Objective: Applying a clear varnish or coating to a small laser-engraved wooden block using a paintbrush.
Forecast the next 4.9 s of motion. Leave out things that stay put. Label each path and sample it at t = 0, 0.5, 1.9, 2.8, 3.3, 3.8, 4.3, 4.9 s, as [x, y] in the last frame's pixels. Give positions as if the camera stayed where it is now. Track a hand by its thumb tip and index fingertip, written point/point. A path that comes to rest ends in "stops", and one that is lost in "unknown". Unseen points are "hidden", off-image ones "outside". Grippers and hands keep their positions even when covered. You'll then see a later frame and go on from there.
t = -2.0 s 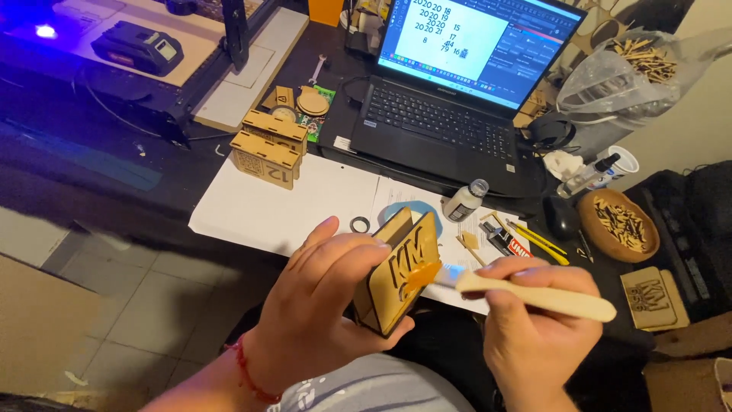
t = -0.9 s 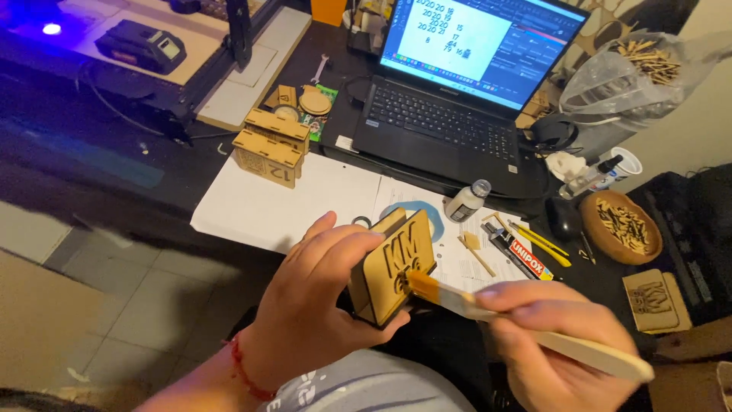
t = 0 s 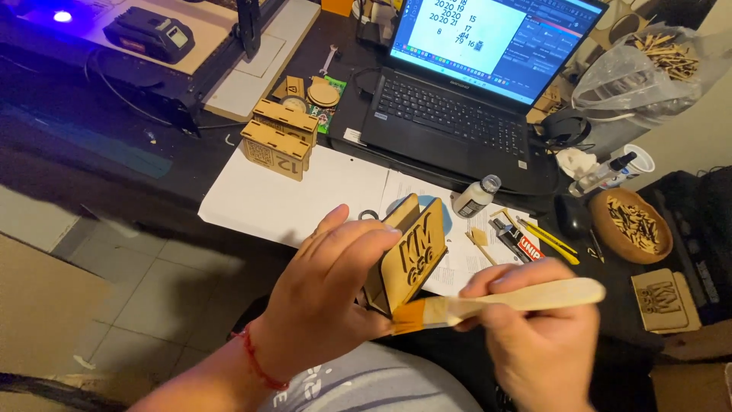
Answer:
wooden holder engraved KM 656: [406, 256] [409, 253] [405, 262] [414, 267] [411, 272] stops
flat paintbrush with wooden handle: [498, 304] [505, 354] [498, 349] [516, 353] [543, 310] [584, 316] [545, 325] [528, 334]
left hand: [415, 310]/[392, 241] [417, 300]/[395, 239] [421, 339]/[378, 236] [423, 353]/[390, 245] [420, 344]/[392, 250] [423, 350]/[390, 251] stops
right hand: [496, 309]/[505, 290] [474, 349]/[506, 334] [506, 363]/[496, 349] [497, 376]/[504, 355] [555, 338]/[527, 328] [564, 320]/[568, 307] [528, 313]/[533, 311] [506, 322]/[511, 320]

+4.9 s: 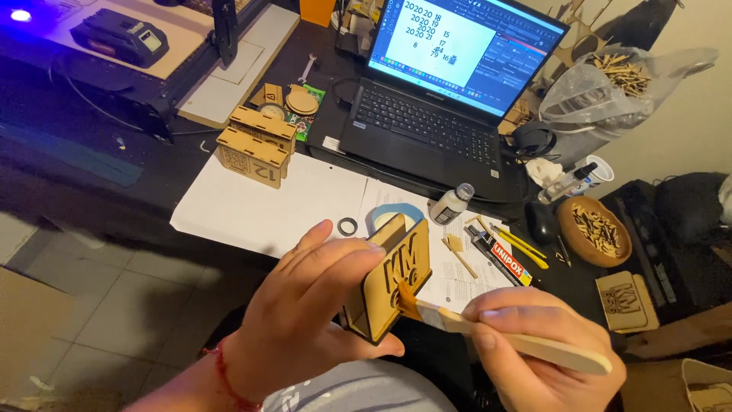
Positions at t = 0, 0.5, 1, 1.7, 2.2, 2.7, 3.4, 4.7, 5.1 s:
wooden holder engraved KM 656: [389, 279] [385, 278] [393, 284] [390, 283] [391, 270] [388, 267] [402, 273] [397, 290] [395, 284]
flat paintbrush with wooden handle: [500, 335] [507, 310] [514, 290] [498, 329] [578, 317] [488, 323] [482, 359] [533, 275] [540, 291]
left hand: [404, 354]/[372, 260] [400, 359]/[366, 257] [405, 357]/[370, 260] [397, 361]/[363, 252] [384, 347]/[354, 230] [389, 342]/[360, 243] [394, 329]/[378, 265] [375, 372]/[371, 256] [383, 365]/[371, 245]
right hand: [479, 324]/[484, 322] [490, 301]/[493, 301] [497, 277]/[495, 287] [477, 318]/[480, 315] [560, 297]/[568, 301] [467, 324]/[472, 315] [467, 375]/[471, 354] [534, 260]/[530, 269] [538, 277]/[542, 283]

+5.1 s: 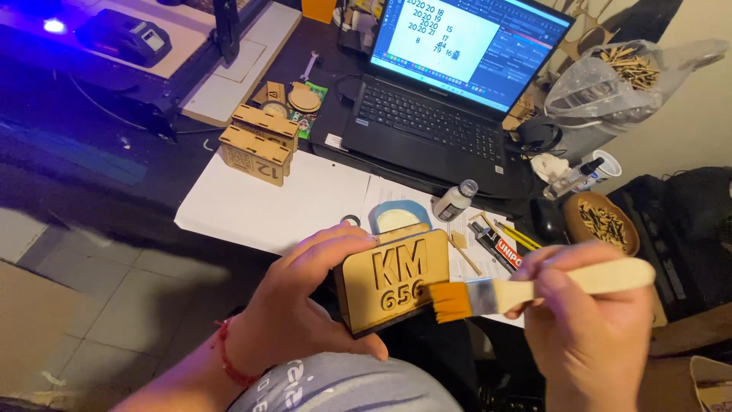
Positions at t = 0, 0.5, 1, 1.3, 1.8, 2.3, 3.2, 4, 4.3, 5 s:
wooden holder engraved KM 656: [393, 280] [398, 282] [396, 293] [398, 290] [396, 294] [397, 295] stops
flat paintbrush with wooden handle: [540, 287] [517, 311] [492, 287] [505, 285] [546, 276] [528, 301] [528, 301] [561, 267] [531, 339] [576, 296]
left hand: [381, 362]/[369, 242] [384, 367]/[375, 244] [385, 373]/[376, 248] [390, 370]/[378, 247] [385, 375]/[380, 250] [387, 381]/[382, 255] [409, 372]/[389, 267] [407, 353]/[395, 272] [415, 351]/[396, 263] [390, 350]/[377, 253]
right hand: [538, 273]/[542, 279] [507, 290]/[511, 287] [486, 270]/[494, 270] [508, 266]/[516, 267] [539, 264]/[550, 261] [543, 309]/[546, 281] [526, 289]/[536, 290] [546, 254]/[558, 256] [522, 324]/[533, 315] [582, 297]/[586, 280]

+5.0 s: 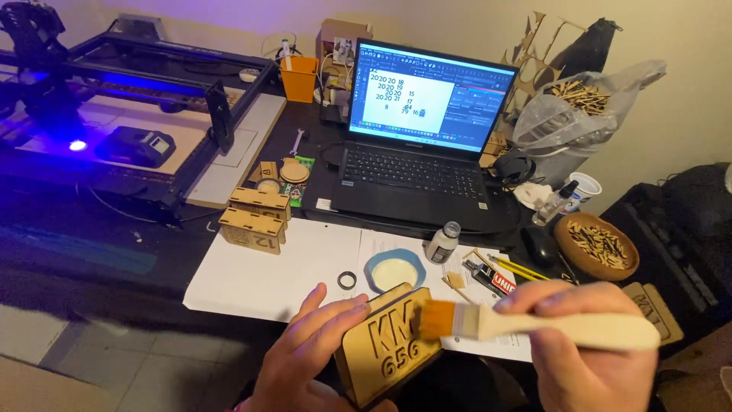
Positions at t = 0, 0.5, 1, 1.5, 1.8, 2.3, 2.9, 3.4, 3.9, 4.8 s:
wooden holder engraved KM 656: [388, 344] [401, 352] [388, 358] [399, 371] [396, 372] [393, 367] [393, 366] [398, 378] [395, 370] [393, 362]
flat paintbrush with wooden handle: [535, 326] [523, 336] [519, 358] [482, 309] [492, 320] [532, 336] [531, 359] [494, 359] [517, 344] [497, 406]
left hand: [383, 403]/[359, 310] [376, 408]/[376, 331] [379, 411]/[365, 339] outside/[379, 344] outside/[376, 344] outside/[367, 322] outside/[374, 323] outside/[385, 327] outside/[384, 325] outside/[377, 315]
right hand: [538, 327]/[543, 309] [515, 321]/[516, 326] [511, 363]/[495, 347] [479, 305]/[471, 313] [484, 321]/[470, 332] [513, 330]/[509, 327] [516, 361]/[501, 362] [479, 369]/[471, 363] [496, 357]/[485, 351] outside

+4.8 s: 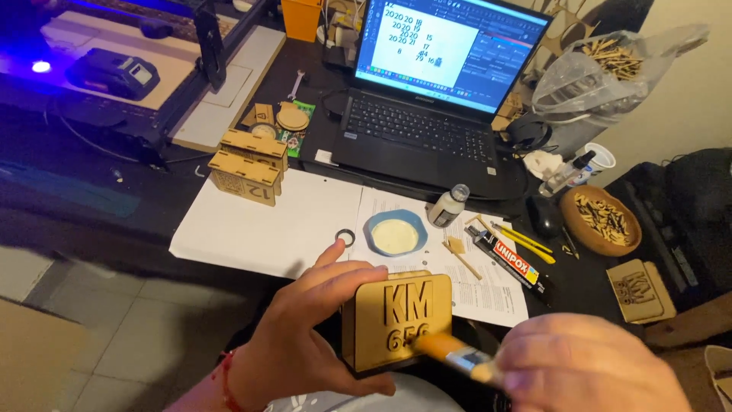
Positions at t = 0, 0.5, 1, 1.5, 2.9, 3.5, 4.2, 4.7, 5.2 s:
flat paintbrush with wooden handle: [509, 375] [535, 370] [513, 349] [561, 323] [495, 337] [519, 367] [562, 345] [511, 330] [583, 324]
left hand: [392, 389]/[383, 273] [393, 385]/[379, 275] [409, 368]/[385, 286] [396, 378]/[374, 263] [397, 388]/[382, 277] [391, 396]/[374, 273] [387, 401]/[375, 281] [395, 403]/[377, 291] [392, 398]/[371, 285]
right hand: [510, 406]/[503, 382] [500, 366]/[500, 358] [488, 339]/[487, 330] [545, 300]/[545, 311] [461, 328]/[462, 332] [508, 382]/[505, 346] [528, 323]/[532, 313] [478, 317]/[473, 327] [556, 291]/[560, 302]

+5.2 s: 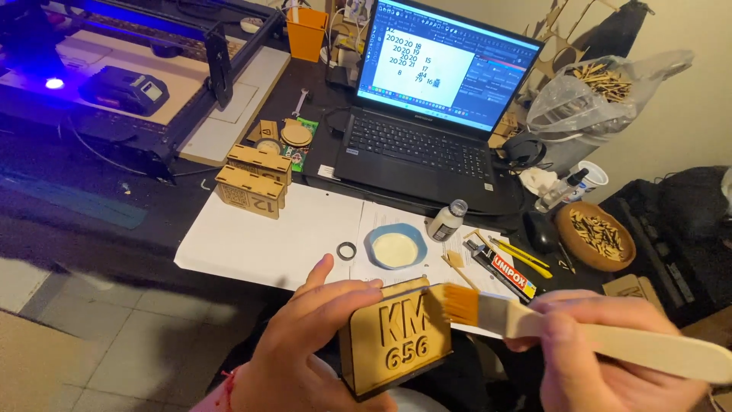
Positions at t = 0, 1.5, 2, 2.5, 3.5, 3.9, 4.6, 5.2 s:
wooden holder engraved KM 656: [397, 338] [399, 341] [398, 337] [404, 331] [395, 329] [401, 332] [396, 322] [386, 313]
flat paintbrush with wooden handle: [578, 334] [582, 323] [545, 352] [473, 396] [518, 337] [521, 343] [499, 376] [507, 365]
left hand: [396, 406]/[375, 296] [393, 406]/[376, 292] [391, 404]/[374, 287] [408, 385]/[374, 278] [404, 400]/[370, 286] [409, 406]/[374, 292] [406, 393]/[361, 275] [407, 377]/[357, 273]
right hand: [552, 302]/[556, 313] [559, 311]/[549, 316] [509, 342]/[507, 337] [473, 397]/[458, 388] [483, 322]/[474, 330] [482, 321]/[476, 310] [487, 381]/[493, 357] [496, 360]/[500, 345]

